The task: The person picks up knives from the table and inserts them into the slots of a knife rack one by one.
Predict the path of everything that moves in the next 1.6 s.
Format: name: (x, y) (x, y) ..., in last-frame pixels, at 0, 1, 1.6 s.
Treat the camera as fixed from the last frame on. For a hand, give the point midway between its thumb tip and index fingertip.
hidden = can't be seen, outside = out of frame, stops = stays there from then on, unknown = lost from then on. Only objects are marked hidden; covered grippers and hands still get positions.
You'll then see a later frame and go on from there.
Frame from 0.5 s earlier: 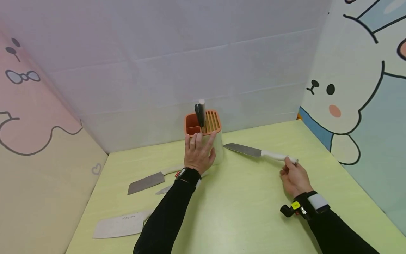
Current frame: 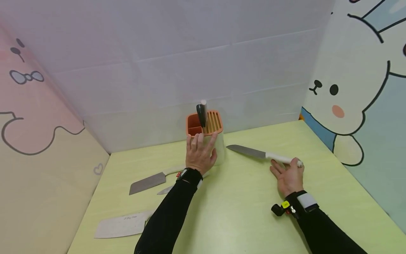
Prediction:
white-handled santoku knife: (263, 155) (265, 155) (275, 145)
right hand: (293, 158) (283, 158) (296, 148)

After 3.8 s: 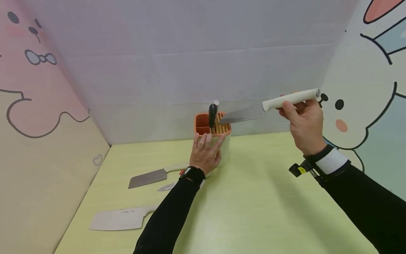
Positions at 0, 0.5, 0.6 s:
white-handled santoku knife: (264, 107) (254, 104) (249, 102)
right hand: (287, 100) (272, 91) (267, 89)

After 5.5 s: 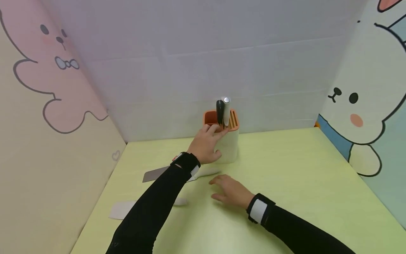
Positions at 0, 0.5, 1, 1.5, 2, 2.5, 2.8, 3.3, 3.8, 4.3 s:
large white-handled cleaver: (127, 210) (127, 210) (176, 203) (179, 211) (211, 209) (243, 201) (250, 199) (250, 198) (251, 197) (258, 189)
left hand: (222, 139) (222, 139) (222, 139) (222, 138) (222, 139) (222, 139) (222, 140) (222, 139) (216, 140) (214, 141)
right hand: (210, 189) (179, 204) (187, 204) (210, 202) (241, 197) (271, 188) (279, 186) (273, 187) (276, 185) (279, 171)

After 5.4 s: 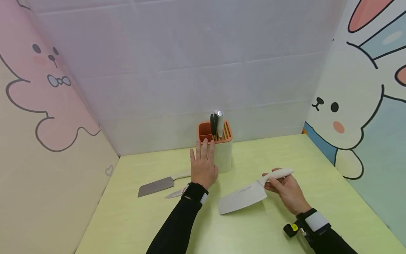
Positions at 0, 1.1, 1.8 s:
large white-handled cleaver: (255, 193) (268, 150) (252, 110)
right hand: (271, 175) (279, 127) (257, 81)

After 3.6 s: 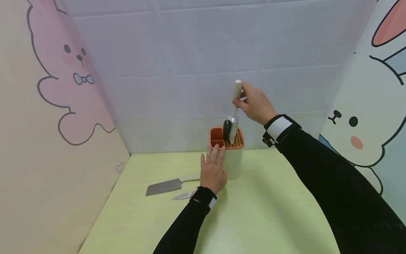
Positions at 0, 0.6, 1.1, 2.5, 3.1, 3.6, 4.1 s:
large white-handled cleaver: (236, 111) (236, 111) (236, 115) (237, 121) (236, 118) stops
left hand: (222, 158) (221, 159) (221, 159) (221, 158) (219, 163) (205, 202) (208, 228)
right hand: (233, 98) (234, 109) (235, 119) (234, 132) (247, 133) (246, 158) (218, 189)

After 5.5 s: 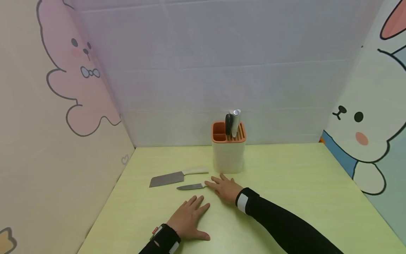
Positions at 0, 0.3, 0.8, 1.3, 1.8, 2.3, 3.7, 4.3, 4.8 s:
small white-handled paring knife: (203, 186) (211, 186) (232, 190) (261, 189) (275, 185) (277, 190) (275, 184) (271, 183) (269, 184)
right hand: (209, 187) (216, 188) (235, 189) (256, 190) (270, 190) (270, 190) (269, 191) (270, 189) (277, 189)

